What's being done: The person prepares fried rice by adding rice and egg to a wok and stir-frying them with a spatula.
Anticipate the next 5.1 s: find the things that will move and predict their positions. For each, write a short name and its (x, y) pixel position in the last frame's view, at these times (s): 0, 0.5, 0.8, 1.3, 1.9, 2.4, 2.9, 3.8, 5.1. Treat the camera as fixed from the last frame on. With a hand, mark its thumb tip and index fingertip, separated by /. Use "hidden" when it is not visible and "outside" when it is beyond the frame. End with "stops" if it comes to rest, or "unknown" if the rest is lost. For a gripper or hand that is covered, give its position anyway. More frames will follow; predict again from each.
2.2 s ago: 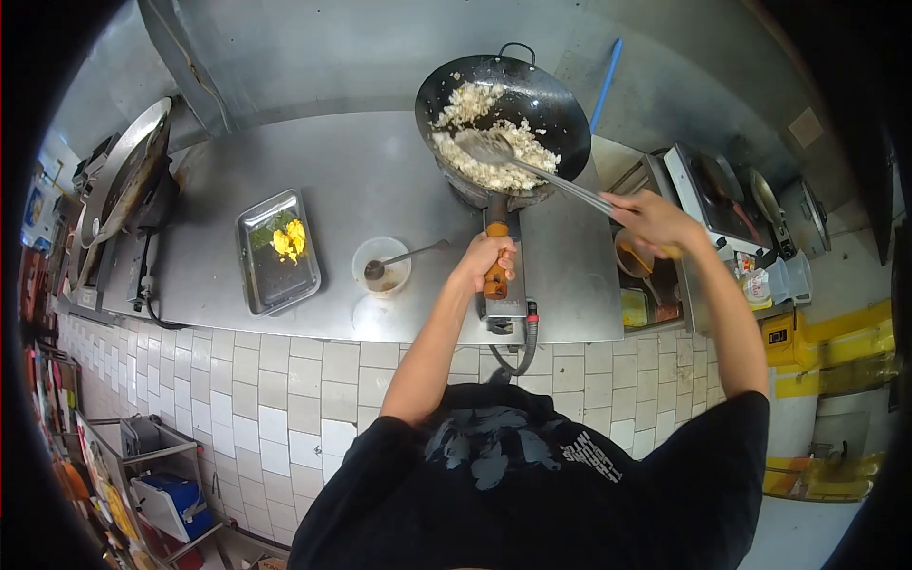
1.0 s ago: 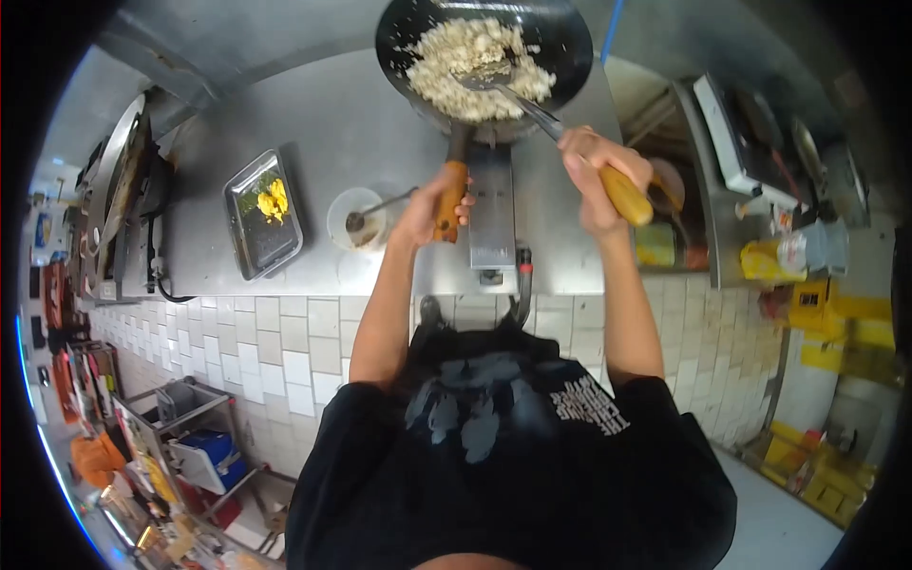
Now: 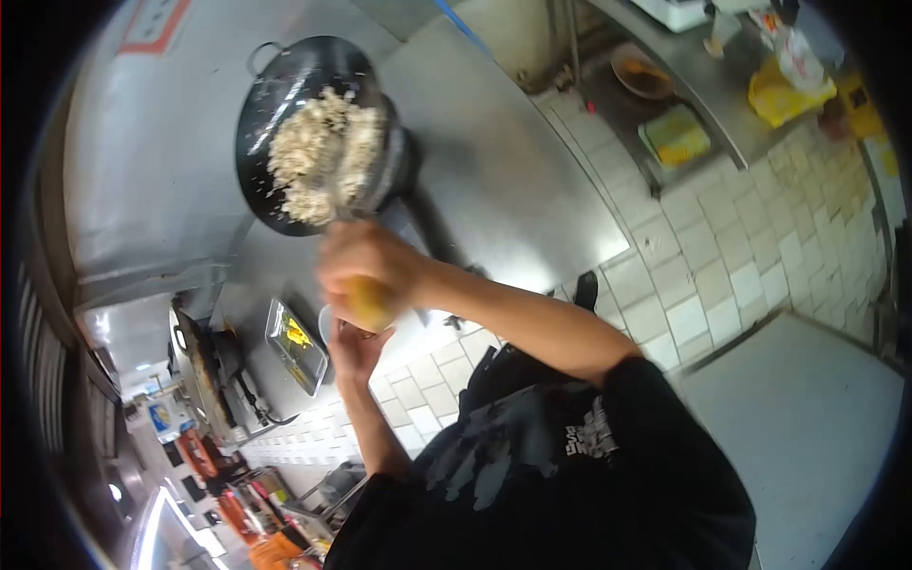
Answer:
black wok with wooden handle: (312, 135) (293, 151) (290, 159) stops
long metal spatula with wooden handle: (343, 217) (248, 256) (198, 261) (205, 252) (301, 216) (316, 216) (249, 202) (278, 212) (242, 225)
cooked rice: (321, 157) (268, 212) (260, 221) (256, 219) (291, 185) (299, 189) (286, 203) (286, 197) (283, 210)
left hand: (337, 307)/(370, 302) (357, 291)/(354, 293) (349, 292)/(348, 296) (358, 295)/(357, 299) (362, 296)/(361, 297) (356, 297)/(354, 304) stops
right hand: (340, 300)/(361, 290) (260, 246)/(284, 258) (135, 205)/(148, 216) (183, 229)/(199, 236) (348, 250)/(345, 212) (341, 234)/(339, 203) (228, 187)/(249, 162) (272, 207)/(291, 179) (206, 218)/(231, 186)

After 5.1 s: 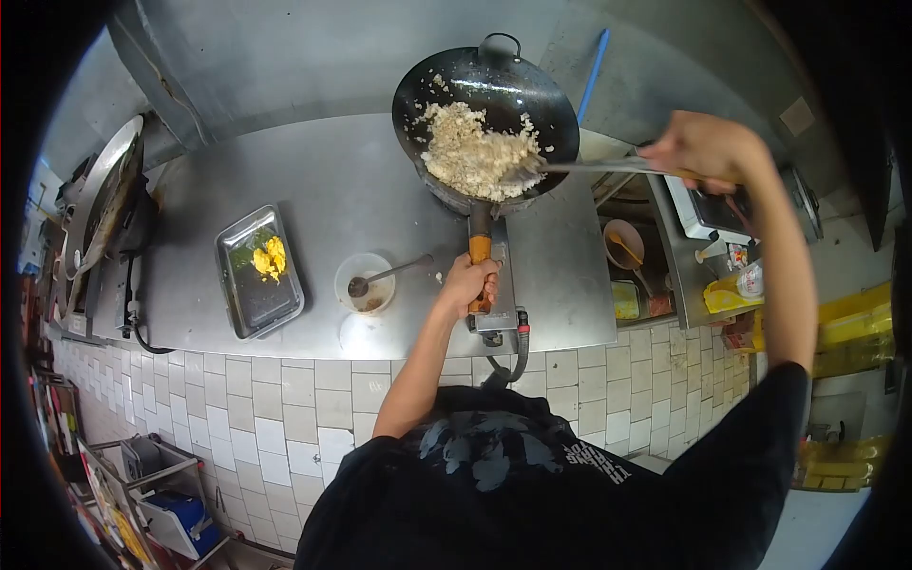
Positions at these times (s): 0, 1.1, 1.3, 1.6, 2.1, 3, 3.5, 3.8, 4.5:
long metal spatula with wooden handle: (613, 167) (573, 161) (557, 188) (568, 173) (632, 164) (546, 168) (609, 170) (632, 172) (570, 194)
cooked rice: (477, 151) (471, 143) (462, 143) (471, 149) (474, 145) (465, 147) (472, 147) (465, 141) (464, 138)
right hand: (655, 159)/(649, 158) (609, 193)/(600, 177) (611, 216)/(599, 200) (634, 189)/(621, 187) (687, 155)/(676, 149) (597, 197)/(588, 182) (643, 175)/(638, 170) (692, 164)/(676, 159) (615, 228)/(611, 211)

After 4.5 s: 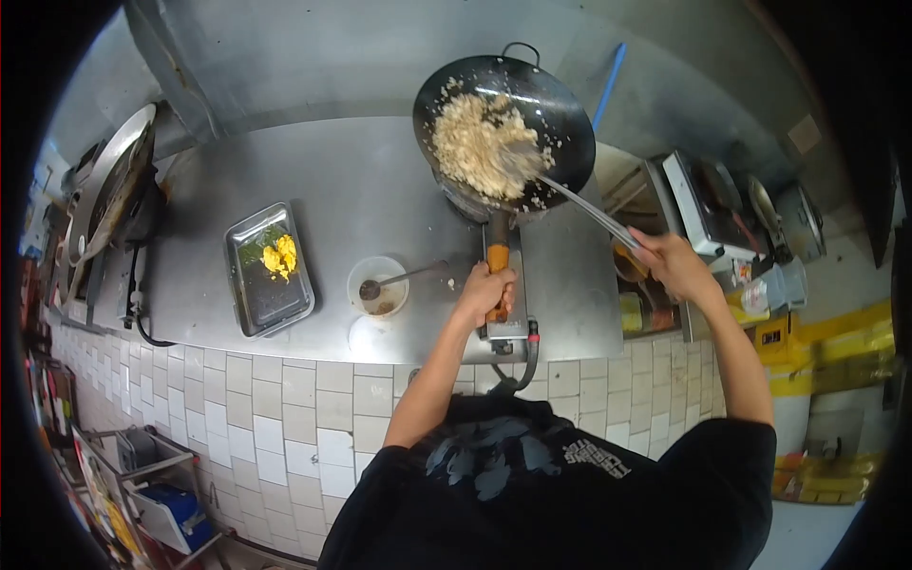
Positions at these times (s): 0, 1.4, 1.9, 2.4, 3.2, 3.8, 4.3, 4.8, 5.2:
long metal spatula with wooden handle: (587, 207) (588, 246) (588, 246) (591, 228) (641, 179) (572, 182) (618, 207) (603, 187) (562, 198)
left hand: (516, 274)/(508, 277) (514, 351)/(507, 352) (518, 351)/(505, 352) (505, 266)/(508, 275) (523, 271)/(512, 273) (525, 271)/(514, 274) (524, 273)/(514, 275) (523, 273)/(513, 274) (532, 245)/(525, 251)
right hand: (632, 242)/(628, 225) (686, 316)/(679, 299) (643, 389)/(628, 389) (619, 282)/(614, 239) (695, 202)/(677, 182) (611, 222)/(603, 200) (677, 231)/(661, 214) (652, 213)/(646, 197) (600, 246)/(597, 223)

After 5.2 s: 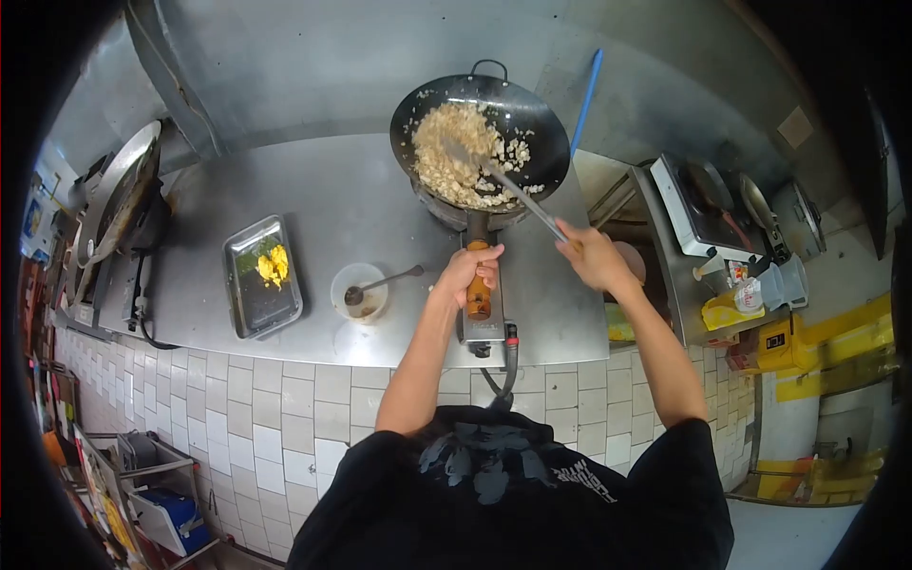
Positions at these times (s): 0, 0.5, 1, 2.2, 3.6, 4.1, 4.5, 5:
black wok with wooden handle: (480, 144) (484, 110) (481, 77) (485, 121) (478, 129) stops
long metal spatula with wooden handle: (527, 201) (649, 188) (647, 159) (581, 184) (515, 186) (483, 156) (513, 143) (389, 182)
cooked rice: (462, 154) (480, 122) (451, 93) (468, 144) stops
left hand: (497, 246)/(491, 253) (496, 203)/(498, 218) (473, 310)/(479, 315) (504, 222)/(487, 224) (271, 368)/(271, 365) (243, 295)/(237, 298) (222, 274)/(206, 278) (234, 310)/(231, 311)
right hand: (564, 244)/(562, 222) (713, 232)/(702, 190) (695, 308)/(688, 267) (628, 220)/(615, 213) (547, 226)/(547, 197) (534, 211)/(529, 176) (566, 208)/(566, 174) (439, 254)/(447, 227)

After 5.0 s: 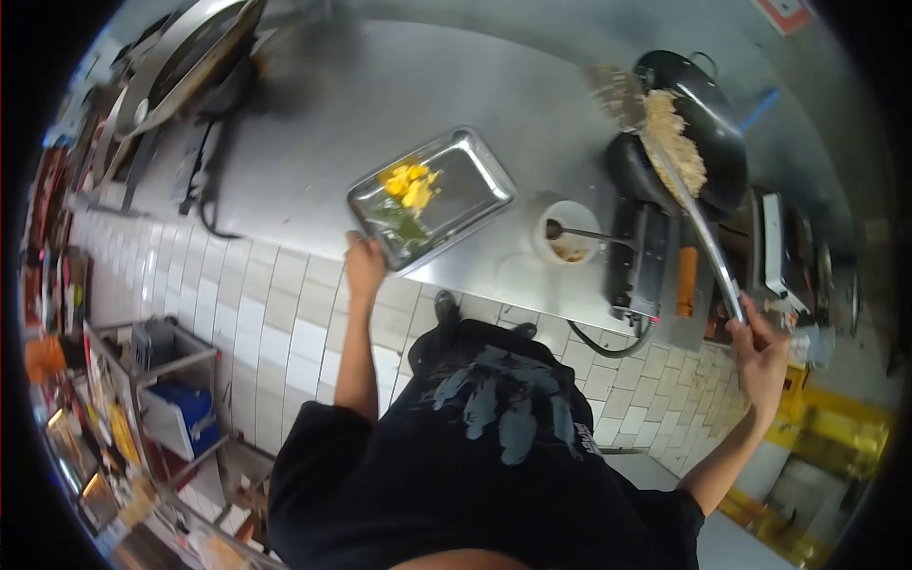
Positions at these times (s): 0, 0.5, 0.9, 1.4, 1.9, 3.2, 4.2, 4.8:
black wok with wooden handle: (688, 135) (688, 135) (688, 135) (688, 135) (688, 135) (712, 158) (738, 181) (738, 181)
long metal spatula with wooden handle: (695, 217) (518, 250) (476, 249) (648, 225) (777, 229) (755, 241) (758, 251) (768, 222)
yellow scrambled egg: (410, 185) (410, 185) (402, 175) (577, 102) (702, 153) stops
left hand: (372, 239)/(364, 238) (374, 246)/(366, 248) (368, 232)/(359, 233) (349, 237)/(349, 240) (628, 299)/(620, 294) (702, 283)/(693, 284) (630, 315)/(631, 325) (620, 317)/(607, 324)
right hand: (734, 324)/(740, 299) (595, 315)/(592, 286) (532, 320)/(537, 297) (679, 329)/(690, 307) (790, 295)/(794, 279) (774, 274)/(769, 258) (769, 284)/(764, 265) (782, 244)/(777, 235)

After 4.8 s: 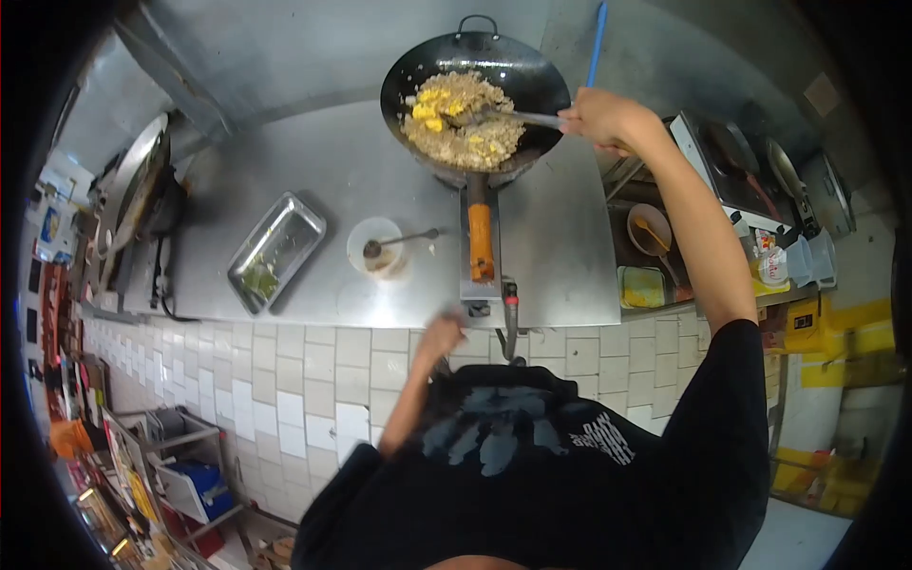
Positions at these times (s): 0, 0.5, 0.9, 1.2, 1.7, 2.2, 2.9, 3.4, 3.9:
black wok with wooden handle: (476, 104) (476, 104) (477, 104) (471, 101) (463, 101) (455, 99) (465, 98) (471, 102) (463, 98)
long metal spatula with wooden handle: (533, 118) (558, 141) (534, 108) (533, 129) (520, 148) (501, 141) (520, 122) (513, 114) (566, 119)
yellow scrambled egg: (436, 107) (436, 107) (433, 102) (429, 106) (411, 105) (407, 99) (399, 96) (424, 108) (393, 104)
left hand: (465, 309)/(464, 322) (466, 315)/(485, 328) (492, 220)/(493, 229) (496, 224)/(489, 231) (459, 225)/(454, 230) (445, 230)/(442, 239) (446, 237)/(443, 242) (449, 234)/(444, 241) (447, 231)/(444, 234)
right hand: (570, 129)/(568, 125) (612, 160)/(601, 145) (577, 125)/(574, 114) (585, 151)/(580, 143) (612, 195)/(597, 158) (540, 148)/(537, 158) (571, 121)/(582, 144) (541, 93)/(551, 113) (612, 66)/(627, 87)

